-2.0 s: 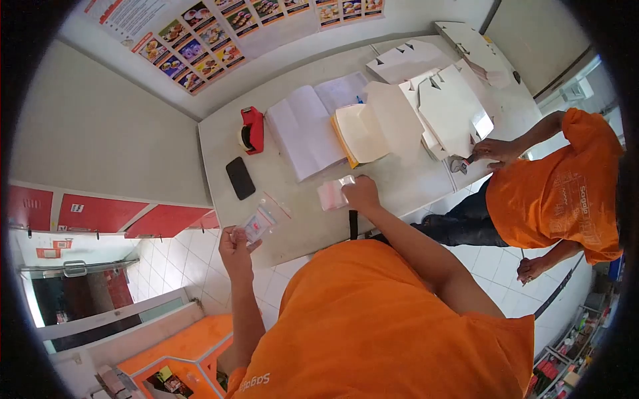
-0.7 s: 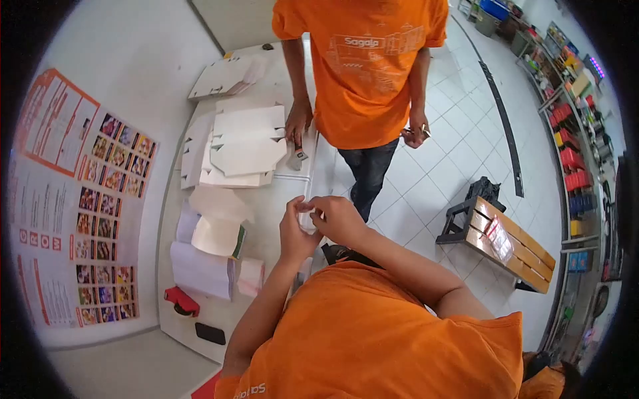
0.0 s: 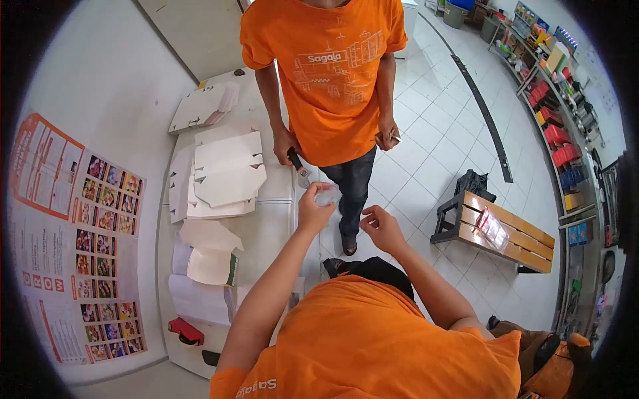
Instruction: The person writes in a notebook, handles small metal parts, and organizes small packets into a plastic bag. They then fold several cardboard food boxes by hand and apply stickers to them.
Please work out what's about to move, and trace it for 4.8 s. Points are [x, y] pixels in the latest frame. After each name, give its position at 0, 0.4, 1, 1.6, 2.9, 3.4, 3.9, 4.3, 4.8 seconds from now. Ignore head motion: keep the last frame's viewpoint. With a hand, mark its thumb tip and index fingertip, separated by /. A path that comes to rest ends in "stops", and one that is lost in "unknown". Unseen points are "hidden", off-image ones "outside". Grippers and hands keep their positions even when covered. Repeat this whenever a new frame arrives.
small clear zip bag: [326, 198] [332, 191] [335, 187] [335, 195] [323, 209] [313, 219] [303, 231] [294, 241] [296, 259]
left hand: [332, 199]/[328, 186] [339, 195]/[333, 180] [346, 187]/[333, 167] [345, 195]/[333, 182] [335, 205]/[319, 194] [318, 212]/[305, 198] [314, 215]/[296, 205] [309, 233]/[290, 222] [282, 261]/[279, 245]
right hand: [362, 221]/[366, 212] [364, 227]/[367, 216] [365, 231]/[367, 222] [361, 223]/[366, 211] [348, 198]/[350, 190] [336, 216]/[339, 208] [325, 237]/[324, 226] [305, 260]/[298, 242] [307, 266]/[302, 258]

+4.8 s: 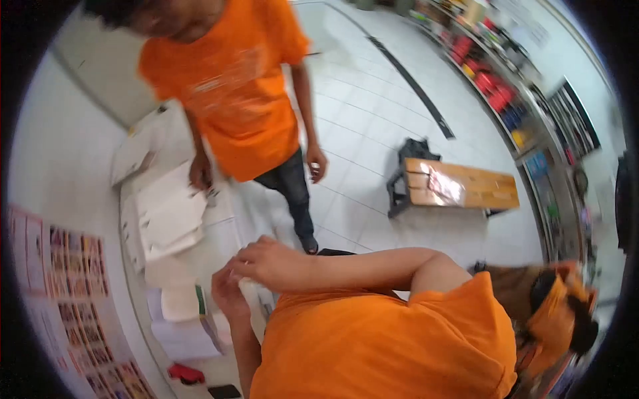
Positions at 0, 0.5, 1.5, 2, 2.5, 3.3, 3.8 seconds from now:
small clear zip bag: [249, 262] [228, 287] [234, 289] [245, 294] [252, 296] [263, 304] hidden
left hand: [231, 276]/[226, 262] [232, 285]/[236, 283] [231, 287]/[232, 285] [245, 292]/[246, 292] [251, 301]/[247, 299] [247, 314]/[247, 310] [253, 309]/[255, 308]
right hand: [252, 274]/[244, 267] [262, 286]/[258, 276] [341, 267]/[335, 255] [323, 273]/[317, 250] [287, 299]/[289, 292] [276, 307]/[277, 299] [260, 314]/[259, 308]

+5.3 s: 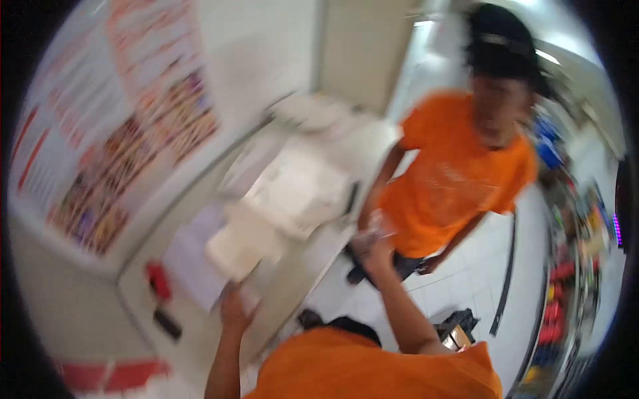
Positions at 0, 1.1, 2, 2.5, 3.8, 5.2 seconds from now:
small clear zip bag: [375, 229] [427, 268] stops
pink pack of small zip bags: [247, 297] [227, 315] outside outside outside outside
left hand: [261, 301]/[239, 277] [240, 317]/[232, 304] outside outside outside outside
right hand: [374, 224]/[365, 222] [305, 376]/[307, 371] outside outside outside outside

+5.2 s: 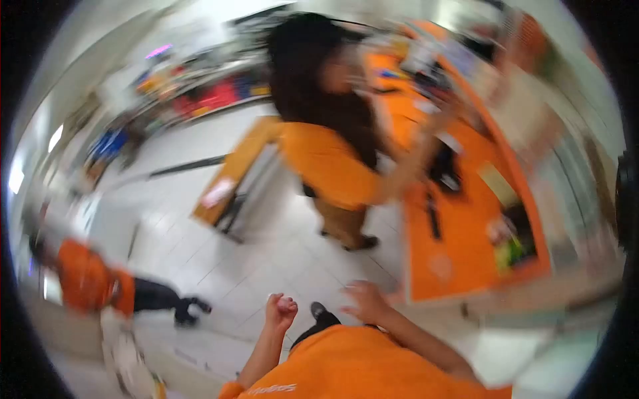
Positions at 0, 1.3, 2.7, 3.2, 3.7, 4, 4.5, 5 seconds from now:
pink pack of small zip bags: [286, 304] hidden hidden [206, 258] hidden hidden hidden hidden
large red-zip plastic bag with packets: [218, 193] [218, 193] [218, 193] [218, 193] [218, 193] [216, 192] [185, 207] [189, 245]
left hand: [273, 291]/[278, 294] [300, 385]/[304, 390] [204, 332]/[226, 313] [179, 286]/[192, 285] [211, 324]/[221, 336] [236, 333]/[248, 341] [188, 288]/[188, 294] [202, 254]/[198, 247]
right hand: [345, 305]/[348, 288] [446, 258]/[457, 247] [210, 343]/[204, 332] [201, 258]/[201, 256] [210, 218]/[209, 215] [209, 209]/[213, 208] [192, 209]/[190, 204] [199, 248]/[199, 243]

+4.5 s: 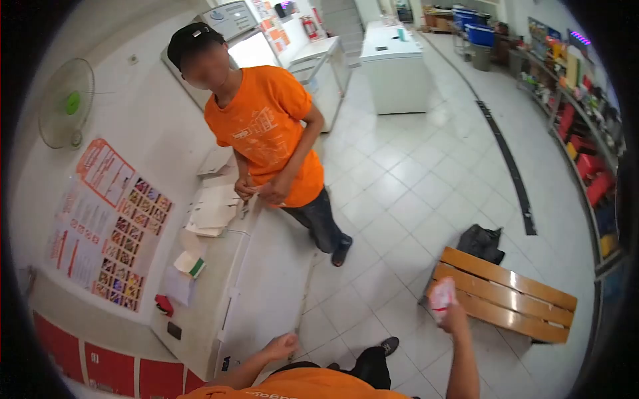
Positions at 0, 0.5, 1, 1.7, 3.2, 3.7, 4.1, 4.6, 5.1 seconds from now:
large red-zip plastic bag with packets: [441, 298] outside outside hidden hidden hidden hidden hidden hidden
left hand: [299, 344]/[296, 335] outside/[340, 388] outside unknown
right hand: [438, 311]/[448, 298] outside outside unknown

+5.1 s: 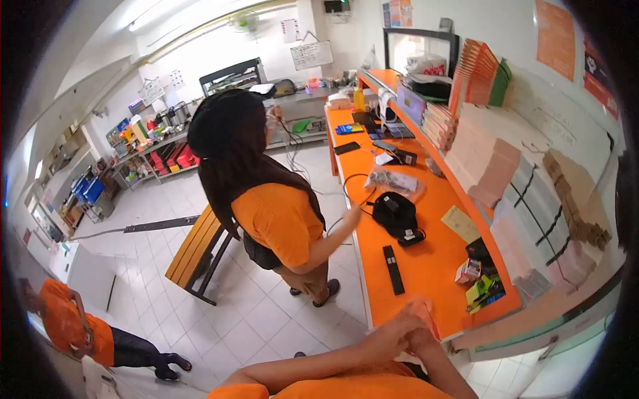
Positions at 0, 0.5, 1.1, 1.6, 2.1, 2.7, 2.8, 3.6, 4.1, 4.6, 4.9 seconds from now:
large red-zip plastic bag with packets: [419, 317] [398, 330] [395, 330] [390, 332] [390, 336] [383, 339] [383, 340] [388, 341] [386, 340] stops
left hand: [410, 341]/[427, 325] [378, 330]/[380, 313] [371, 312]/[373, 310] [370, 309]/[372, 309] [374, 316]/[376, 315] [377, 321]/[375, 320] [377, 324]/[376, 322] [376, 325]/[378, 325] [375, 324]/[377, 324] [375, 327]/[377, 326] [375, 330]/[376, 330]
right hand: [398, 316]/[391, 314] [431, 330]/[434, 322] [428, 333]/[441, 321] [425, 336]/[431, 333] [418, 342]/[428, 340] [407, 340]/[416, 333] [405, 342]/[413, 336] [410, 344]/[417, 339] [404, 346]/[411, 338] [400, 346]/[406, 340] [391, 346]/[399, 340]

